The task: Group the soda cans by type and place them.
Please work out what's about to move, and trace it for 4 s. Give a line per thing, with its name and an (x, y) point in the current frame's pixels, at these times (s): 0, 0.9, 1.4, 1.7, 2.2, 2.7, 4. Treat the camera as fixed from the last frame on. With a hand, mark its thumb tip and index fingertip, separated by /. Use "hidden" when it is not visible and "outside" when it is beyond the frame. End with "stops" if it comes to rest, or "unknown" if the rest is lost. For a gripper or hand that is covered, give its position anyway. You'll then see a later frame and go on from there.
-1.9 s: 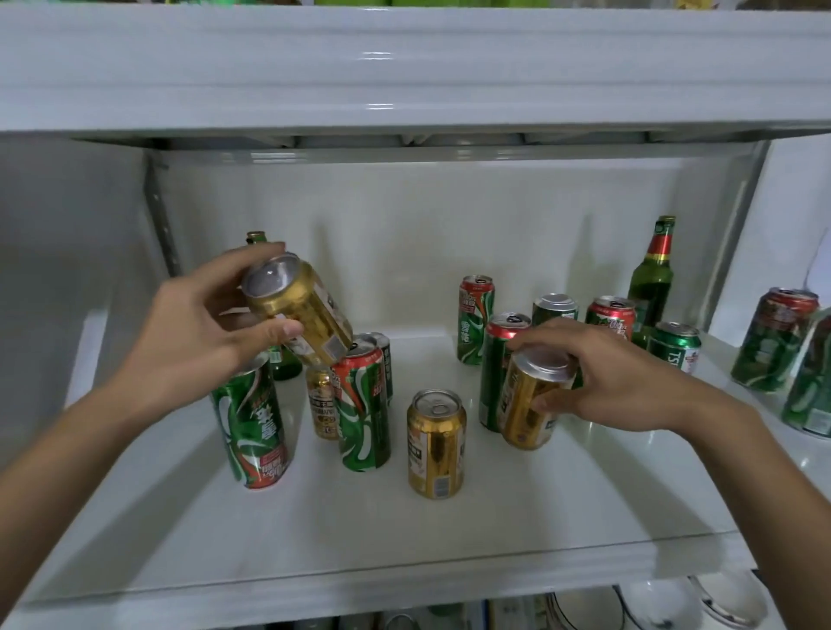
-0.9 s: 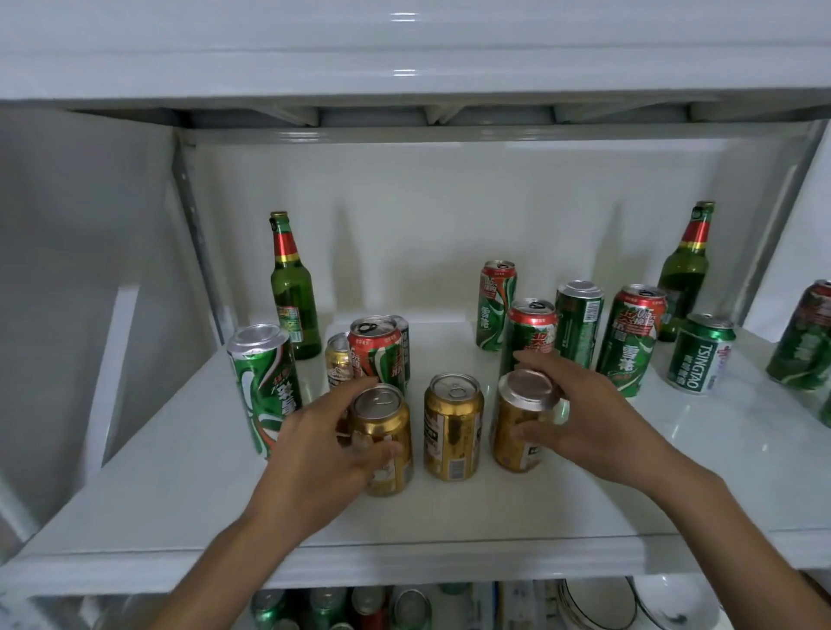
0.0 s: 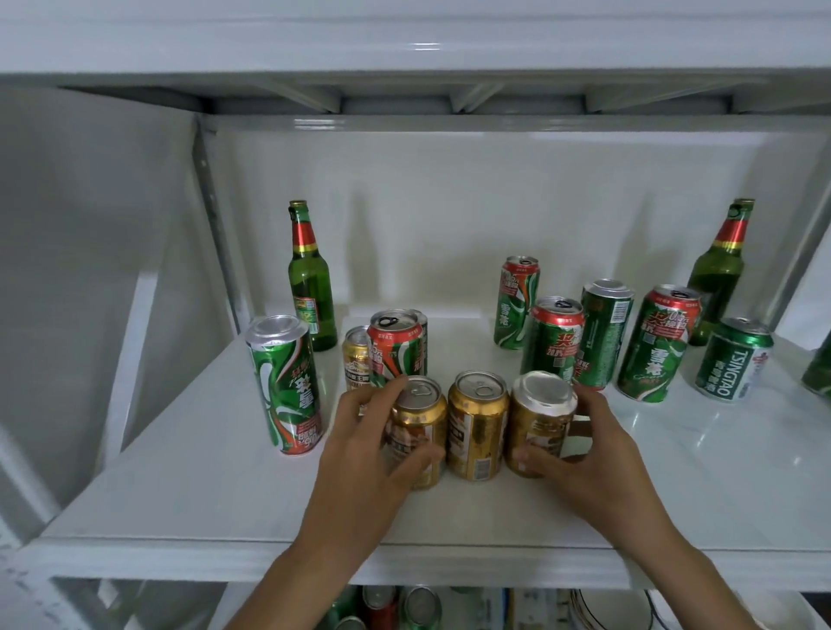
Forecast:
gold can: (358, 360) (356, 371) (354, 354) (353, 301) (447, 277) (451, 445) (430, 458)
tall green can with red top: (396, 353) (386, 376) (386, 366) (410, 321) (590, 288) (664, 380) (645, 395)
left hand: (437, 444)/(407, 374) (354, 362)/(382, 324) (353, 351)/(379, 316) (350, 306)/(370, 263) (472, 275)/(476, 218) (454, 458)/(478, 398) (426, 458)/(475, 394)
right hand: (514, 456)/(555, 387) (357, 361)/(385, 291) (372, 365)/(388, 317) (398, 313)/(418, 256) (589, 256)/(629, 173) (651, 371)/(670, 305) (624, 384)/(659, 320)

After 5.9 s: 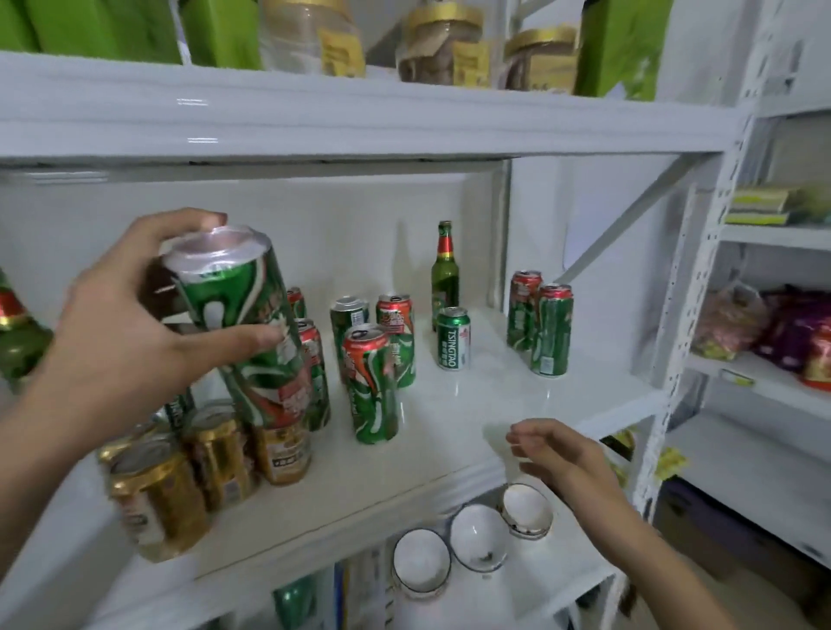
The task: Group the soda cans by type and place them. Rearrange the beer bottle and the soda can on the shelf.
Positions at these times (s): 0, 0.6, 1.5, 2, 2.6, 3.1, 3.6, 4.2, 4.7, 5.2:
tall green can with silver end: (247, 331) (465, 322) (437, 354) stops
tall green can with red top: (371, 384) (371, 384) (371, 384) (371, 384) (378, 377) (381, 323) (535, 319) (537, 325) (539, 320) (550, 281)
tall green can with red top: (552, 330) (552, 330) (496, 341) (471, 354) (477, 346) (519, 316) (579, 318) (565, 321) (561, 321) (557, 322)
left hand: (291, 366)/(252, 232) (464, 334)/(451, 272) (443, 365)/(426, 317) (433, 358)/(417, 294) (400, 361)/(384, 313) (395, 296)/(372, 242) (548, 298)/(533, 282) (546, 310)/(534, 288) (550, 310)/(532, 286) (455, 311)/(436, 288)
right hand: (526, 440)/(514, 436) (587, 396)/(580, 386) (485, 342)/(484, 314) (469, 364)/(456, 328) (470, 344)/(443, 294) (517, 309)/(513, 280) (568, 304)/(571, 278) (553, 306)/(557, 280) (551, 305)/(551, 282) (531, 254)/(533, 261)

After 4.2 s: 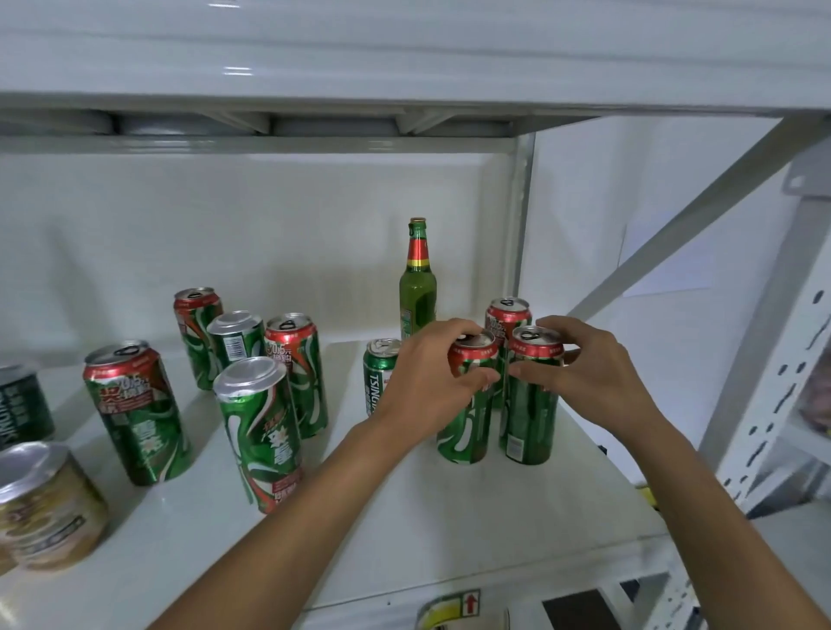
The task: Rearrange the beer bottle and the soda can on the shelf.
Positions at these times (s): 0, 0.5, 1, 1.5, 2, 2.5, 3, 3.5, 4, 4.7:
tall green can with silver end: (261, 434) (261, 434) (261, 434) (265, 435) (418, 415) (453, 433) (466, 431) (449, 431) stops
tall green can with red top: (467, 400) (466, 396) (464, 346) stops
tall green can with silver end: (238, 340) (238, 340) (238, 340) (238, 340) (238, 340) (238, 340) (238, 340) (238, 340) (238, 340) (235, 390)
tall green can with red top: (297, 374) (297, 374) (297, 374) (297, 374) (297, 374) (297, 374) (297, 374) (297, 374) (297, 374) (321, 369)
tall green can with red top: (506, 322) (506, 322) (506, 322) (508, 312) (601, 313) (557, 415) (552, 429) (554, 441) stops
left hand: (496, 376)/(485, 337) (500, 377)/(485, 334) (318, 367)/(321, 322) (275, 439)/(299, 369) (442, 412)/(431, 323) (489, 422)/(469, 360) (502, 421)/(479, 346) (432, 409)/(415, 312) (240, 363)/(255, 299) (249, 382)/(256, 323)
right hand: (513, 369)/(531, 327) (508, 368)/(528, 327) (502, 281)/(513, 289) (499, 334)/(519, 309) (563, 279)/(603, 227) (527, 379)/(558, 348) (523, 395)/(554, 352) (504, 337)/(527, 300) (264, 344)/(278, 281) (315, 355)/(307, 298)

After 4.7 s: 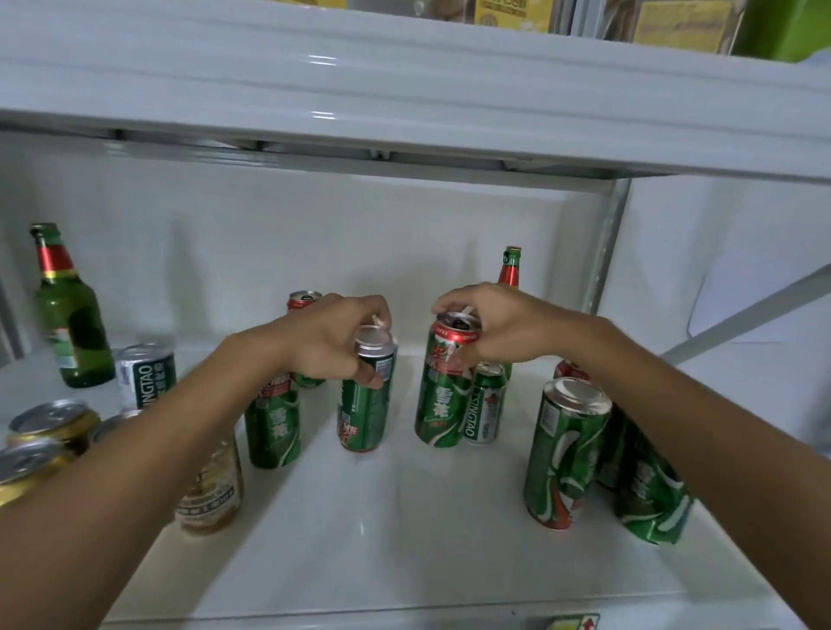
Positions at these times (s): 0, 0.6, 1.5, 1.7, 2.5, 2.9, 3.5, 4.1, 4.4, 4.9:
tall green can with silver end: (366, 390) (469, 434) (446, 433) stops
tall green can with red top: (447, 379) (508, 418) (503, 398) stops
short green Tsingtao can: (147, 377) (147, 377) (147, 377) (147, 377) (131, 376) outside outside outside outside outside
short green Tsingtao can: (484, 404) hidden hidden hidden (463, 356) (336, 285) outside outside outside outside
left hand: (381, 384)/(388, 330) (477, 425)/(481, 369) (318, 332)/(342, 321) (219, 288)/(234, 289) (140, 367)/(143, 337) outside outside outside outside outside
right hand: (447, 366)/(434, 312) (509, 406)/(486, 361) (467, 323)/(471, 330) (446, 350)/(472, 348) (442, 359)/(460, 343) (298, 291)/(329, 256) outside outside outside outside

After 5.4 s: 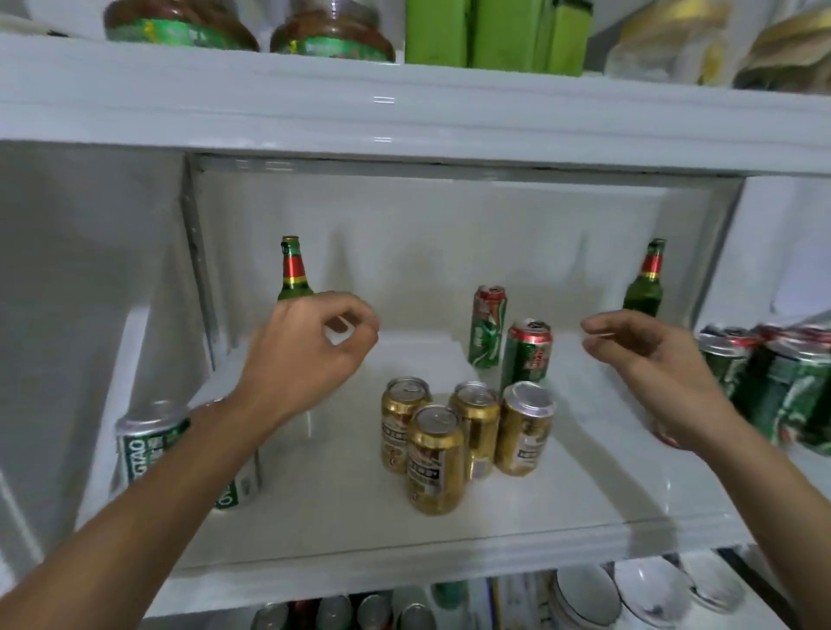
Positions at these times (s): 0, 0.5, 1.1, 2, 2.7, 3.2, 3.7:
tall green can with red top: (487, 326) (487, 326) (484, 330) (547, 333) (641, 392) (649, 400) (652, 391)
tall green can with red top: (526, 356) (526, 356) (523, 363) (640, 376) (787, 425) (748, 419) (745, 417)
left hand: (371, 323)/(376, 328) (504, 294)/(501, 295) (507, 323)/(501, 288) (557, 317)/(573, 290) (672, 364)/(674, 341) (678, 377)/(684, 352) unknown
right hand: (586, 343)/(583, 329) (567, 356)/(572, 333) (519, 372)/(531, 332) (643, 369)/(664, 332) (814, 422)/outside (767, 417)/(807, 378) unknown

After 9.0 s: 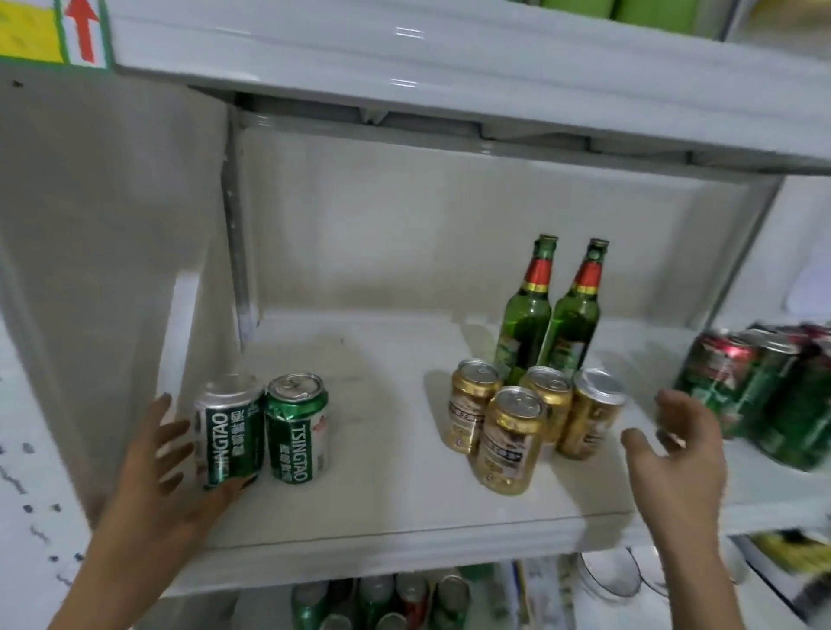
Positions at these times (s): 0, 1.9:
left hand: (238, 493)/(207, 401) (226, 470)/(150, 394)

